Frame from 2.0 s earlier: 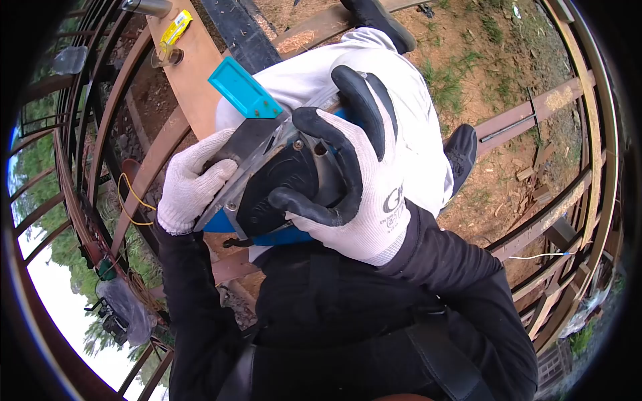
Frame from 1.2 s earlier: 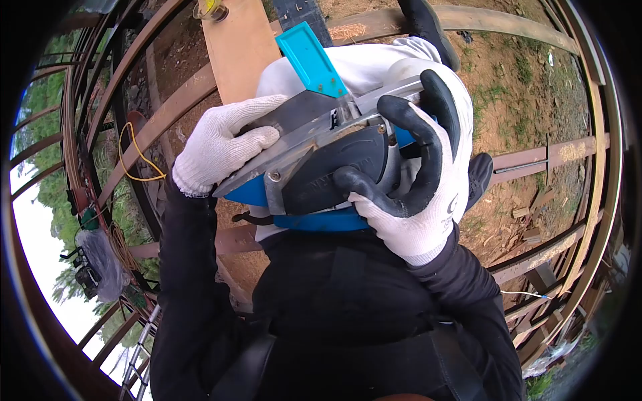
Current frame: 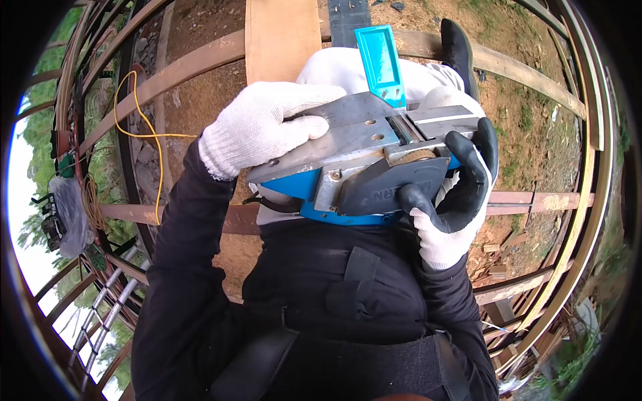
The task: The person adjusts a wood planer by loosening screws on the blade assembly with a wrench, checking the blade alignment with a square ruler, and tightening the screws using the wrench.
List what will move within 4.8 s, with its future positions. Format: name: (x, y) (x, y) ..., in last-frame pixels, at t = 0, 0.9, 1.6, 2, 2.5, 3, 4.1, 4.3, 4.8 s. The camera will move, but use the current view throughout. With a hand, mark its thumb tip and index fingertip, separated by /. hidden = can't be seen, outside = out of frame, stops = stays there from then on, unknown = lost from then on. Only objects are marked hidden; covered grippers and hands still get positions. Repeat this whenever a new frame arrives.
blue electric wood planer: (361, 163) (398, 165) (387, 163) (370, 161) (368, 159) (368, 163) (364, 201) (366, 243) (389, 221)
square ruler with turquoise handle: (366, 95) (363, 93) (365, 92) (369, 94) (370, 93) (325, 44) (288, 69) stops
left hand: (313, 125)/(330, 96) (318, 119)/(333, 91) (320, 121)/(332, 90) (317, 127)/(333, 96) (316, 126)/(332, 96) (291, 85)/(298, 55) (339, 155)/(346, 116) (356, 206)/(383, 167) (370, 184)/(407, 137)
right hand: (394, 197)/(456, 138) (398, 185)/(458, 130) (400, 191)/(456, 136) (398, 202)/(455, 138) (394, 197)/(455, 137) (396, 202)/(457, 144) (468, 194)/(477, 156) (464, 265)/(482, 221) (493, 242)/(514, 206)

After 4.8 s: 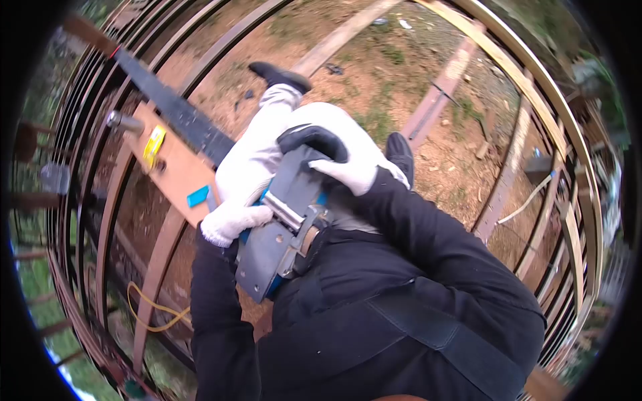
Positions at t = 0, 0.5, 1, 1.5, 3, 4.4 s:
blue electric wood planer: (286, 221) (268, 203) (268, 194) (269, 202) (232, 243) (221, 264)
black T-handle socket wrench: (433, 100) (433, 100) (431, 109) (430, 108) (195, 135) (41, 188)
left hand: (269, 216)/(272, 174) (270, 189)/(276, 171) (277, 178)/(278, 168) (278, 181)/(279, 171) (240, 201)/(238, 197) unknown
right hand: (325, 159)/(311, 131) (417, 113)/(427, 114) (424, 119)/(432, 112) (427, 111)/(423, 112) (99, 39)/(97, 70) (108, 118)/(96, 80)

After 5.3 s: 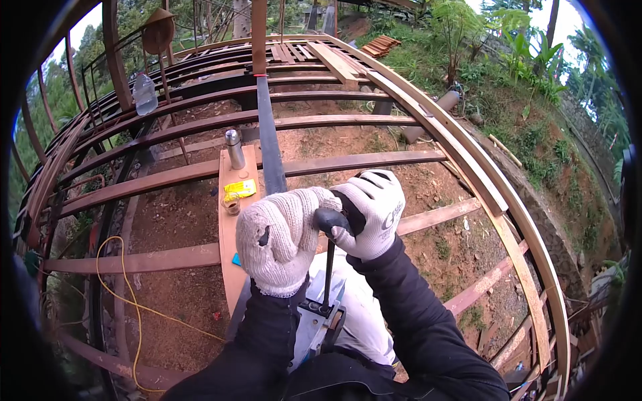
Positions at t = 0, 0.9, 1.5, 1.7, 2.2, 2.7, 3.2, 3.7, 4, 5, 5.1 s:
black T-handle socket wrench: (330, 256) hidden hidden hidden (341, 241) (328, 248) (307, 264) (281, 267) (288, 259) (295, 212) (302, 212)
left hand: (241, 213)/(281, 259) (366, 270)/(360, 262) (392, 294)/(384, 272) (406, 297)/(396, 267) (362, 228)/(346, 189) (342, 212)/(332, 189) (159, 209)/(150, 177) (222, 222)/(221, 174) (253, 206)/(250, 177) (233, 308)/(288, 291) (305, 318)/(310, 298)
right hand: (320, 228)/(331, 197) (329, 215)/(321, 185) (385, 210)/(347, 199) (398, 197)/(353, 189) (372, 191)/(330, 184) (329, 256)/(325, 226) (323, 227)/(299, 209) (286, 222)/(266, 224) (294, 220)/(275, 220) (304, 210)/(300, 195) (287, 198)/(300, 191)

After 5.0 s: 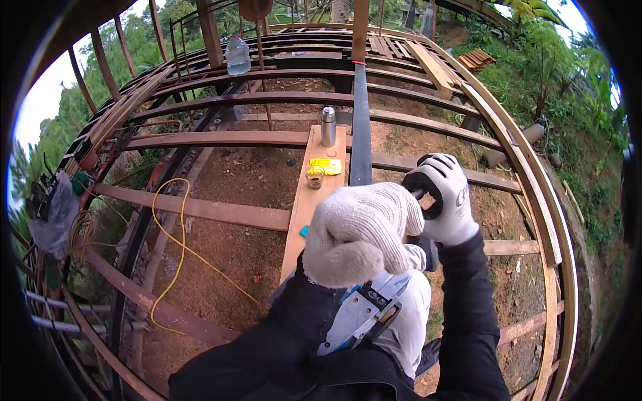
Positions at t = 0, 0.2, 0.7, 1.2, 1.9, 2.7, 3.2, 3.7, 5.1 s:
blue electric wood planer: (366, 313) (366, 313) (366, 313) (366, 313) (366, 313) (355, 311) (355, 311) (353, 311) (370, 311)
black T-handle socket wrench: (416, 196) (422, 198) hidden hidden (392, 240) (397, 231) (390, 229) (373, 194) (407, 232)
left hand: (372, 270)/(401, 269) (419, 296)/(419, 280) (458, 269)/(432, 251) (461, 236)/(478, 195) (356, 198)/(366, 182) (357, 286)/(365, 280) (355, 287)/(362, 282) (353, 284)/(362, 273) (394, 181)/(391, 220)
right hand: (408, 199)/(411, 184) (397, 184)/(412, 180) (372, 189)/(374, 182) (402, 228)/(391, 219) (406, 213)/(393, 195) (413, 203)/(404, 190) (402, 203)/(391, 188) (370, 219)/(365, 210) (413, 196)/(408, 163)

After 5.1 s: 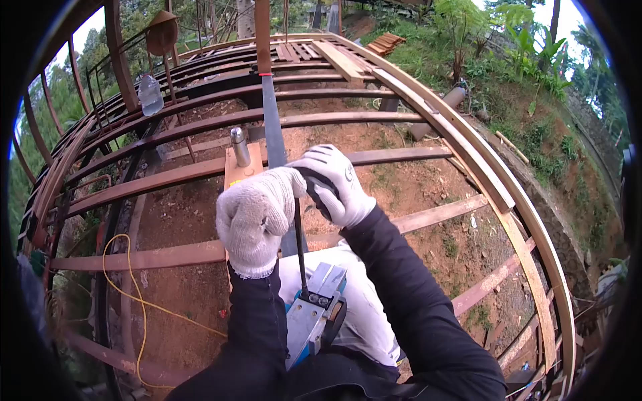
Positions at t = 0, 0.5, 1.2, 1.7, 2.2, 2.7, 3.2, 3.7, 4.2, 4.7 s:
black T-handle socket wrench: (299, 236) (290, 256) (280, 264) (214, 263) (261, 270) (277, 270) (282, 270) (289, 271) hidden hidden
left hand: (249, 195)/(273, 230) (306, 270)/(304, 225) (239, 272)/(253, 260) (156, 285)/(171, 298) (213, 328)/(232, 321) (266, 307)/(264, 313) (283, 298)/(272, 303) (302, 305)/(278, 302) (302, 307)/(290, 297) (321, 282)/(304, 283)
right hand: (305, 197)/(290, 167) (274, 176)/(283, 175) (247, 193)/(243, 180) (233, 254)/(217, 237) (233, 233)/(220, 216) (244, 231)/(234, 211) (237, 232)/(234, 210) (239, 233)/(239, 209) (228, 236)/(231, 211) (209, 250)/(201, 218)

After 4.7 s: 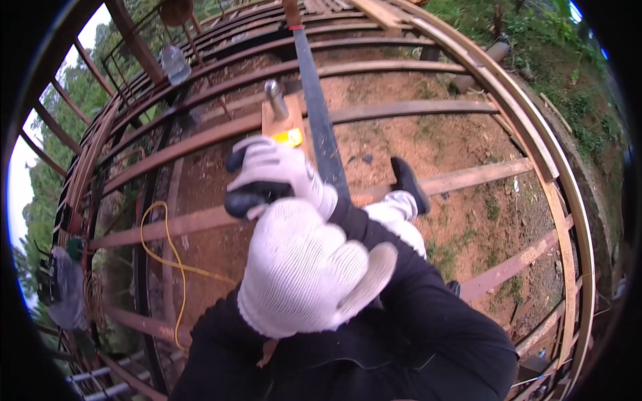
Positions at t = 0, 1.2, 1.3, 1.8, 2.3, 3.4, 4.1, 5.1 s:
black T-handle socket wrench: hidden (291, 237) (288, 237) (309, 229) (309, 239) (287, 263) (299, 224) (298, 214)
left hand: (371, 263)/(351, 264) (270, 223)/(270, 196) (272, 226)/(267, 194) (299, 219)/(293, 190) (291, 234)/(287, 205) (318, 246)/(303, 219) (332, 231)/(293, 218) (306, 210)/(296, 200)
right hand: (241, 222)/(229, 187) (313, 256)/(297, 239) (313, 258)/(297, 241) (338, 247)/(315, 232) (329, 259)/(313, 242) (352, 315)/(298, 285) (403, 294)/(329, 272) (393, 154)/(329, 152)

